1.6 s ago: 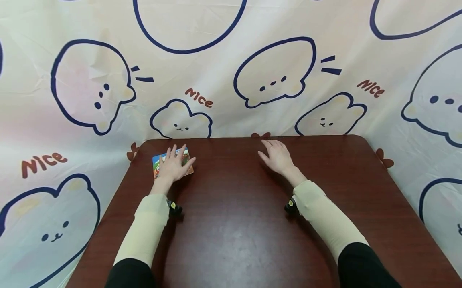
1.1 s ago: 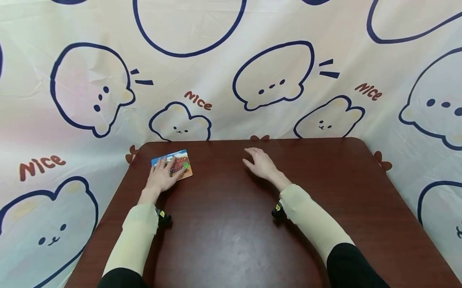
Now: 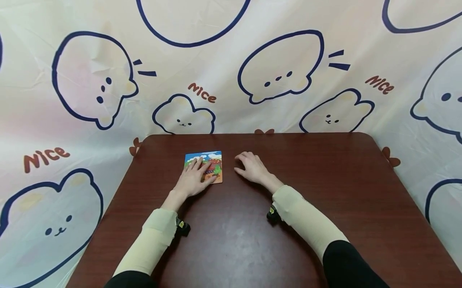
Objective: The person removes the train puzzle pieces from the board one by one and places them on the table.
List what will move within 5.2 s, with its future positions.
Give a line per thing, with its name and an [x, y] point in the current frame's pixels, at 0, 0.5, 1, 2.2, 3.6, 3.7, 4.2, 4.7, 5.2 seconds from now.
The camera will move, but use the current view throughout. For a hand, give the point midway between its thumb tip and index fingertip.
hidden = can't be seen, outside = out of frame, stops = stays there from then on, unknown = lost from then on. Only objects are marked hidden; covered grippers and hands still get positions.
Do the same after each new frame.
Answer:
train puzzle board: [204, 168] [207, 170] [210, 171] [223, 173] stops
puzzle piece with cloud and brown tab: [215, 158] [218, 159] [221, 160] [235, 163] stops
puzzle piece with blue sky and side tab: [204, 158] [208, 159] [211, 159] [225, 161] stops
puzzle corner piece with sky and hill: [192, 158] hidden hidden [213, 161] hidden hidden hidden hidden hidden
red and green puzzle piece: [215, 167] [219, 169] [221, 170] [235, 172] stops
left hand: [208, 169] [203, 165] [204, 168] [221, 170] unknown
right hand: [230, 164] [224, 165] [221, 167] [233, 165] [229, 163] [229, 163] [228, 163] [229, 161] [232, 160]

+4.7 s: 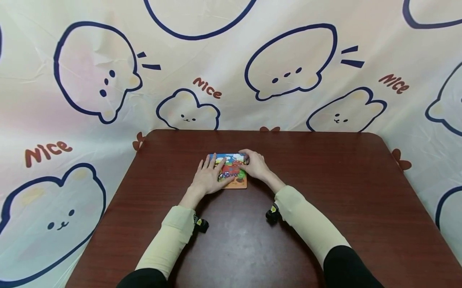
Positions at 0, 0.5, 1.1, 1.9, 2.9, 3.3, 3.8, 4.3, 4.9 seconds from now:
puzzle piece with cloud and brown tab: [241, 158] [240, 158] [249, 159] [275, 158] [282, 158] stops
right hand: [233, 159] [236, 158] [246, 158] [272, 157] [280, 158] [282, 160] [279, 157] [257, 155] [231, 158]

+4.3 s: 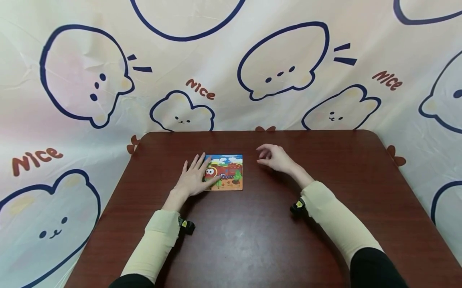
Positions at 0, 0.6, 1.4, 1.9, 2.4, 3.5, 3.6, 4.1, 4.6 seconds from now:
puzzle piece with blue sky and side tab: [224, 161] [224, 161] [224, 161] [223, 160] [223, 160] [223, 159] [223, 159] [226, 158] [246, 156]
right hand: [252, 156] [227, 159] [223, 161] [222, 162] [221, 162] [219, 159] [219, 159] [224, 157] [244, 156]

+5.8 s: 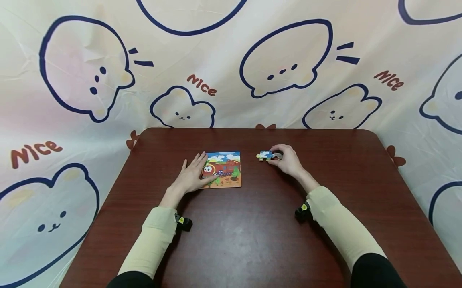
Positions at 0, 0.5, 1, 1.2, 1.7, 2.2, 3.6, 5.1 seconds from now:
right hand: [265, 156] [264, 157] [265, 154] [262, 152] [239, 150] [216, 159] [208, 158] [207, 157]

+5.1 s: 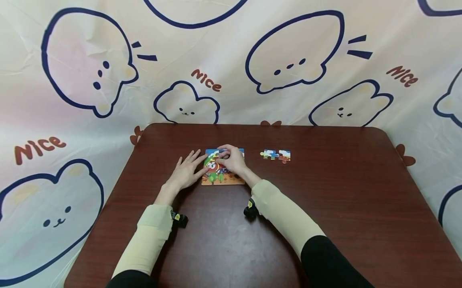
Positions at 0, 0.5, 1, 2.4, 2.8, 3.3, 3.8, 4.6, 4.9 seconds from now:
puzzle corner piece with sky and hill: [215, 155] [226, 149] [250, 146] [256, 153] stops
right hand: [211, 154] [223, 148] [247, 144] [255, 152] [256, 150] [244, 158] [232, 165] stops

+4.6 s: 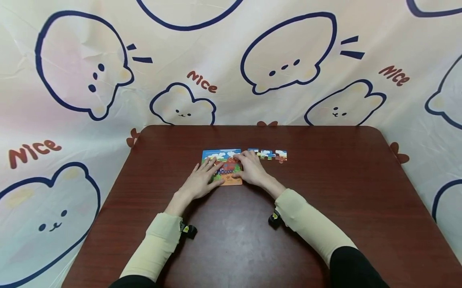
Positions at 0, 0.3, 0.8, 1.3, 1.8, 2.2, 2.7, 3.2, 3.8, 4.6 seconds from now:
red and green puzzle piece: [234, 166] [234, 166] [235, 166] [235, 166] [234, 166] [238, 165] [234, 165] [232, 164] [240, 163] [274, 167]
right hand: [227, 166] [227, 165] [227, 166] [227, 167] [226, 168] [228, 164] [229, 162] [228, 162] [238, 162] [271, 166]

